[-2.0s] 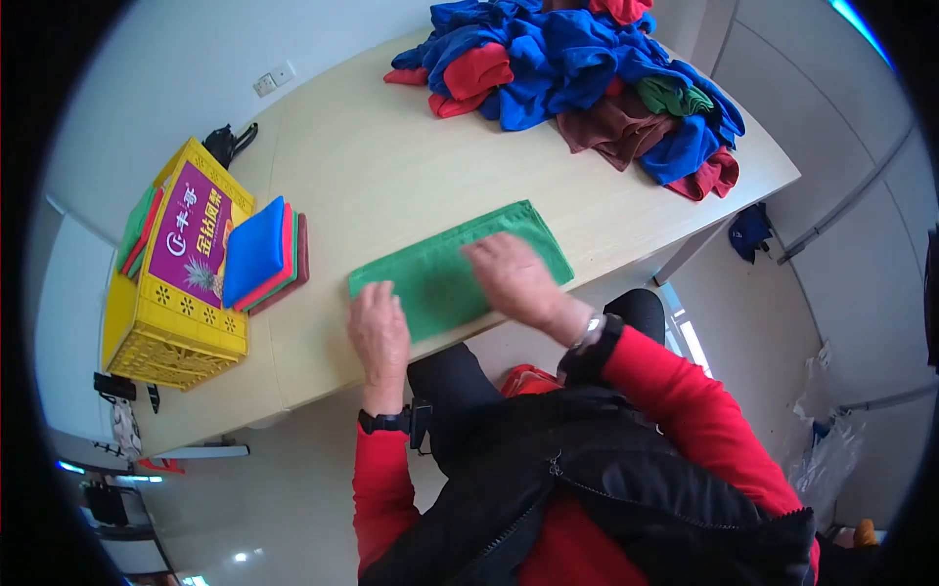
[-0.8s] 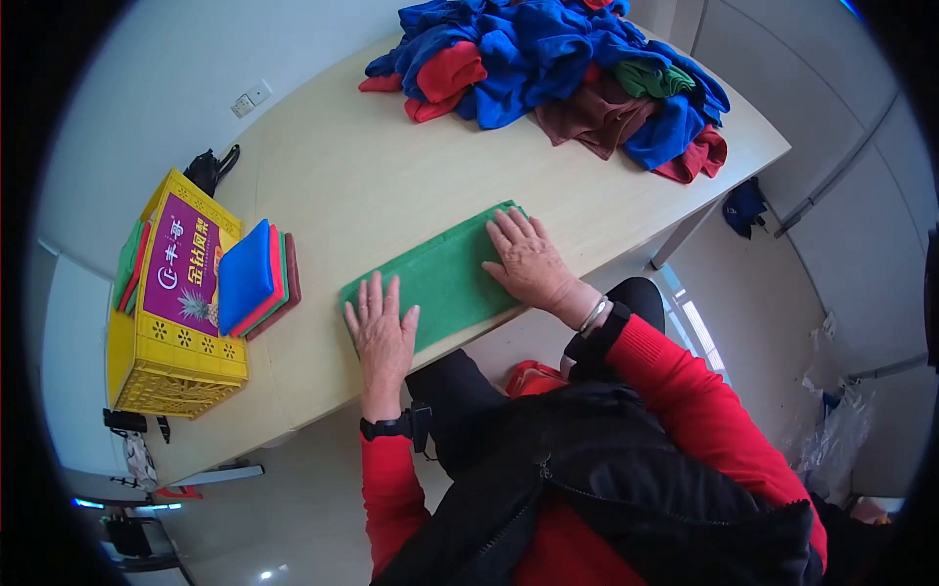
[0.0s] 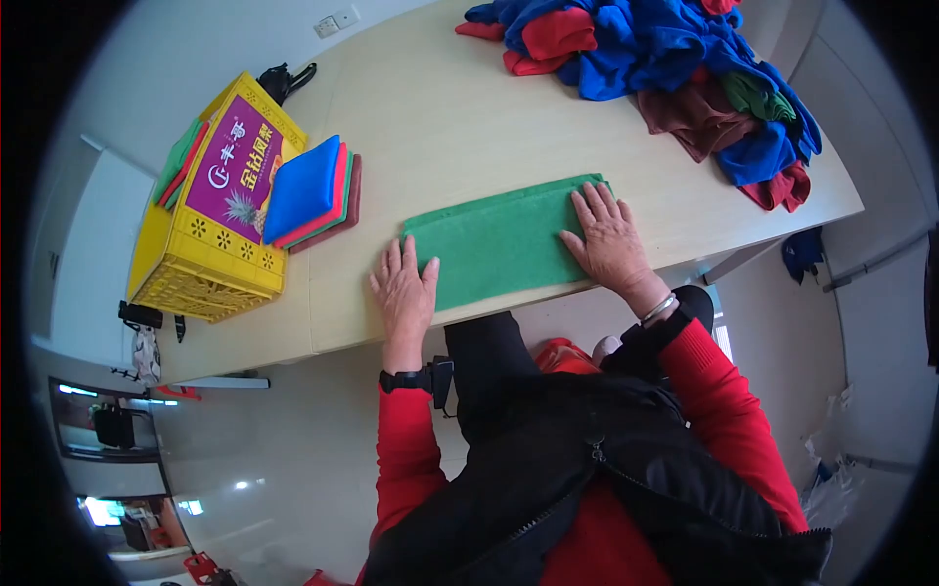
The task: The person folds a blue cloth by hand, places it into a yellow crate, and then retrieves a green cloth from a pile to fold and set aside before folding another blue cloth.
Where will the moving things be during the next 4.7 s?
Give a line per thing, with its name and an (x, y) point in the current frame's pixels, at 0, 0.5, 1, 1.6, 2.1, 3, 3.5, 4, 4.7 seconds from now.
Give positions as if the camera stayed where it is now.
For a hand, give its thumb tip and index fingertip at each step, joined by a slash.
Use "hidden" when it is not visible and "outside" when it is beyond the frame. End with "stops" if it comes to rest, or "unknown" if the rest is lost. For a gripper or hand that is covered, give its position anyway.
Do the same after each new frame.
green cloth: (506, 242) (517, 242) (526, 237) (531, 240) (534, 241) (534, 242) (530, 241) (526, 240) (515, 242)
left hand: (432, 261)/(405, 237) (518, 255)/(505, 218) (527, 255)/(518, 216) (526, 258)/(519, 218) unknown
right hand: (566, 233)/(579, 192) (528, 246)/(532, 201) (540, 243)/(544, 203) (541, 247)/(547, 207) (543, 247)/(549, 207) (538, 251)/(544, 211) (542, 247)/(547, 206) (542, 247)/(546, 207) (558, 229)/(568, 188)

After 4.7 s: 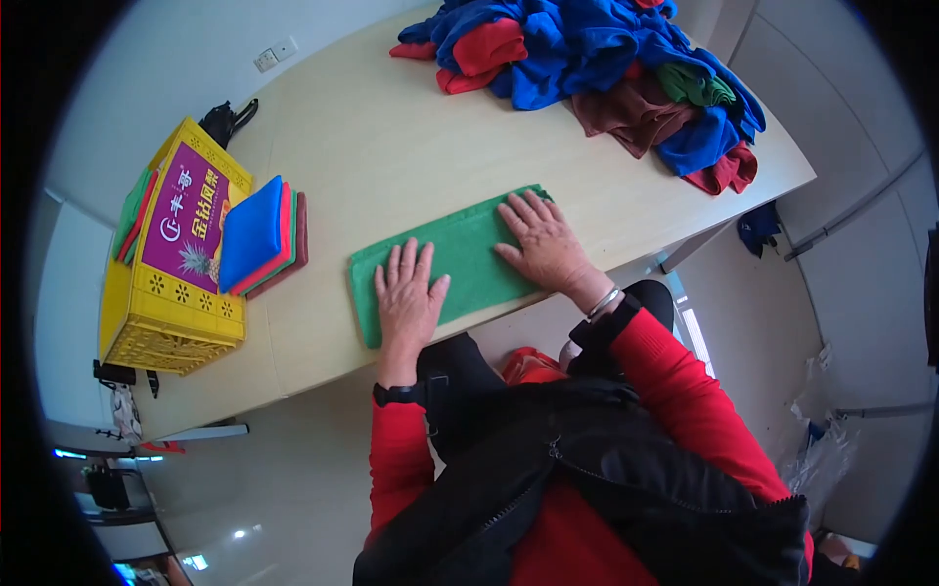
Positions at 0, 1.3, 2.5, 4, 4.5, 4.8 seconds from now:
green cloth: (459, 265) (459, 267) (475, 242) (471, 247) stops
left hand: (444, 280)/(426, 245) (367, 285)/(370, 274) (488, 209)/(467, 176) (442, 272)/(426, 237) (444, 275)/(429, 239) (451, 280)/(435, 240)
right hand: (500, 247)/(506, 205) (458, 284)/(457, 245) (478, 354)/(474, 336) (513, 319)/(497, 294) (536, 256)/(518, 243) (542, 276)/(528, 260)

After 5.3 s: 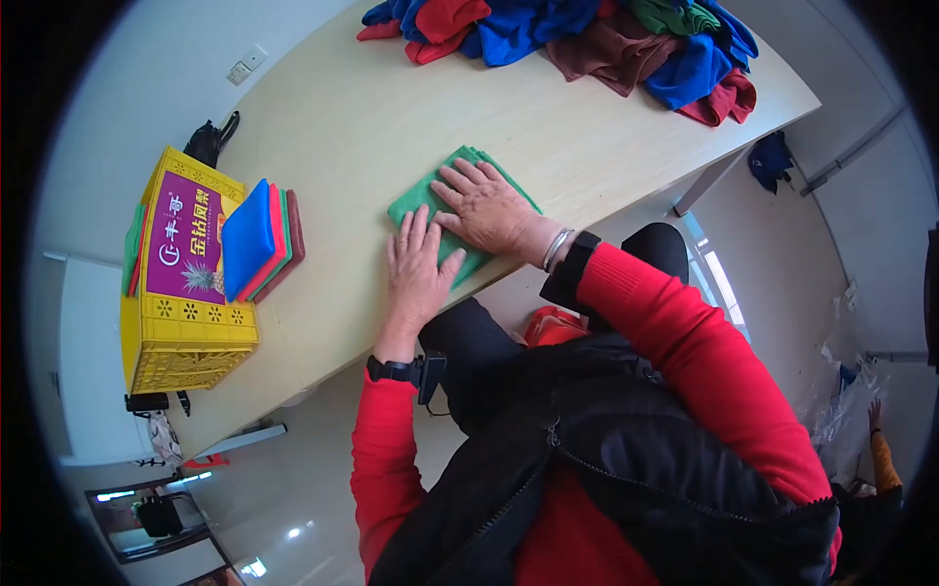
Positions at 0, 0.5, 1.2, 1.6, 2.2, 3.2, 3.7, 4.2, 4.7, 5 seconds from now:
green cloth: (462, 215) (473, 213) (490, 207) (489, 216) (485, 218) (465, 204) stops
left hand: (459, 254)/(433, 215) (428, 231)/(409, 212) (448, 203)/(441, 180) (494, 240)/(445, 196) (448, 237)/(420, 211) (468, 207)/(439, 183) (436, 214)/(400, 197) (464, 204)/(435, 183) unknown
right hand: (437, 219)/(434, 182) (453, 217)/(438, 184) (445, 256)/(434, 223) (458, 226)/(440, 195) (538, 188)/(538, 154) (463, 203)/(469, 157) (484, 190)/(498, 144) (456, 209)/(454, 170) (462, 193)/(470, 151) (483, 187)/(493, 147)

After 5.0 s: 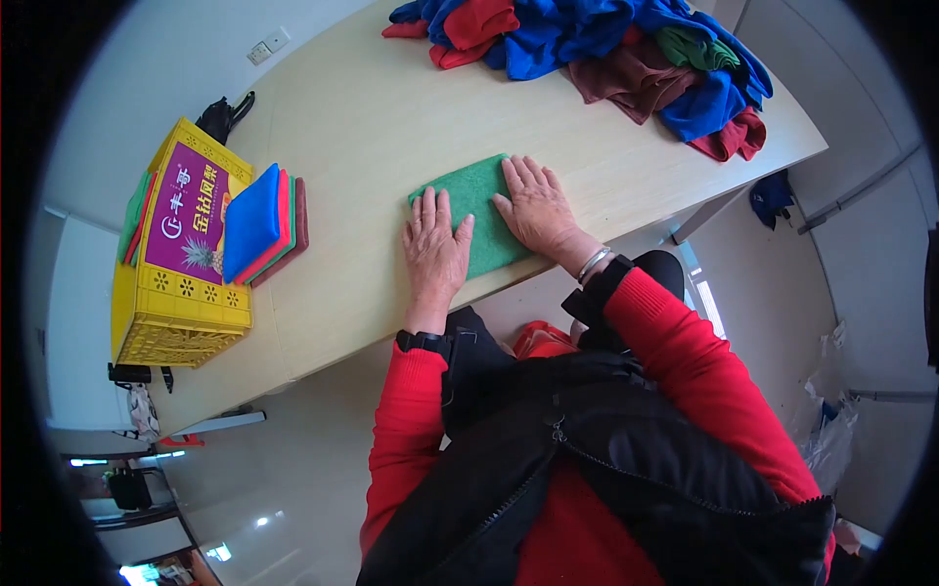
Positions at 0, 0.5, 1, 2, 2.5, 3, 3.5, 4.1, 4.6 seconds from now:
green cloth: (475, 217) (475, 219) (477, 215) (441, 227) (455, 222) (452, 224) (454, 227) (442, 234) (436, 238)
left hand: (469, 219)/(438, 193) (480, 213)/(447, 187) (495, 205)/(462, 178) (429, 253)/(414, 227) (452, 248)/(418, 223) (450, 250)/(417, 226) (447, 251)/(413, 228) (465, 245)/(417, 220) (476, 271)/(430, 240)
right hand: (495, 199)/(509, 160) (492, 200)/(495, 160) (484, 210)/(485, 173) (454, 239)/(441, 203) (439, 231)/(432, 193) unknown

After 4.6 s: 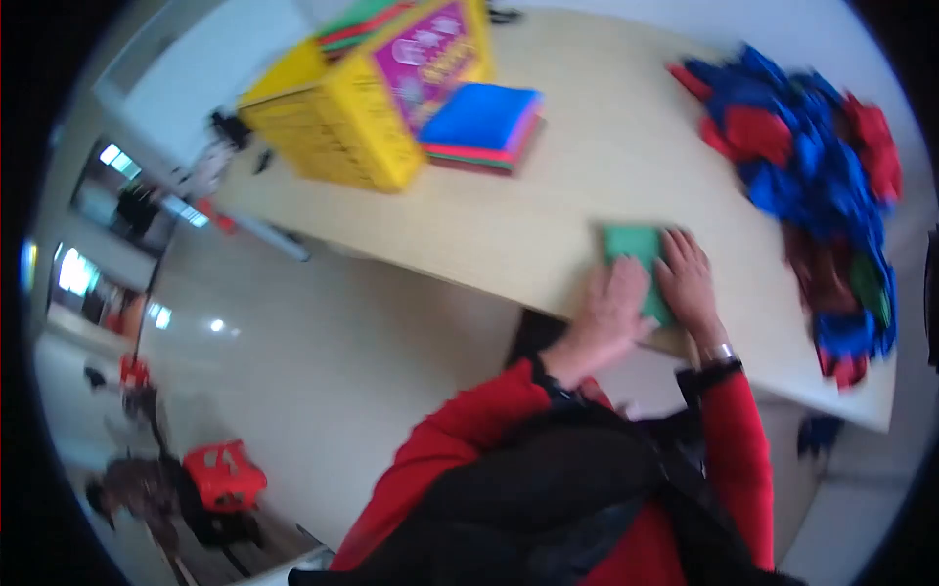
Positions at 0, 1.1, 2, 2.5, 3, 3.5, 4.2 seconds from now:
green cloth: (640, 272) (653, 273) (670, 282) (675, 287) (669, 280) (670, 280) (676, 287)
left hand: (650, 322)/(641, 271) (661, 299)/(656, 249) (648, 264)/(639, 222) (633, 314)/(632, 282) (686, 289)/(680, 247) unknown
right hand: (661, 263)/(668, 233) (662, 262)/(674, 234) (687, 326)/(703, 299) (696, 272)/(704, 251) (669, 282)/(690, 251) (680, 271)/(710, 249) (706, 296)/(727, 272)

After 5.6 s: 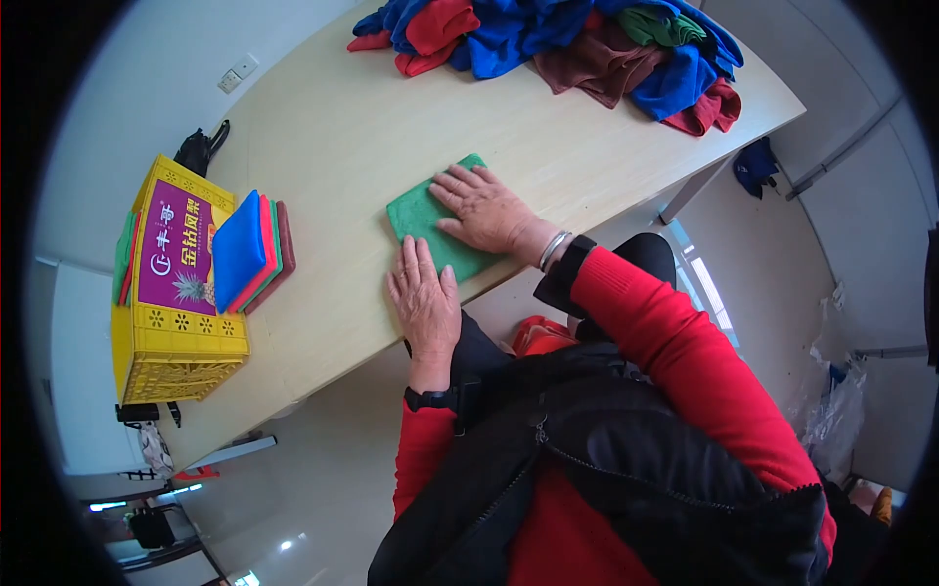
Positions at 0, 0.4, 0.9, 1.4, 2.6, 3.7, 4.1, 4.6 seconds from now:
green cloth: (449, 220) (457, 222) (454, 217) (457, 228) (271, 335) (227, 238) (231, 245) (231, 226)
left hand: (448, 268)/(416, 241) (440, 262)/(413, 236) (451, 221)/(425, 195) (405, 260)/(384, 242) (230, 336)/(248, 312) (207, 270)/(211, 267) (213, 297)/(220, 297) (406, 280)/(407, 280)
right hand: (440, 223)/(434, 184) (498, 186)/(499, 151) (462, 217)/(454, 183) (476, 216)/(469, 180) (503, 224)/(496, 193) (508, 223)/(499, 192) (511, 215)/(507, 195) (685, 19)/(682, 20)

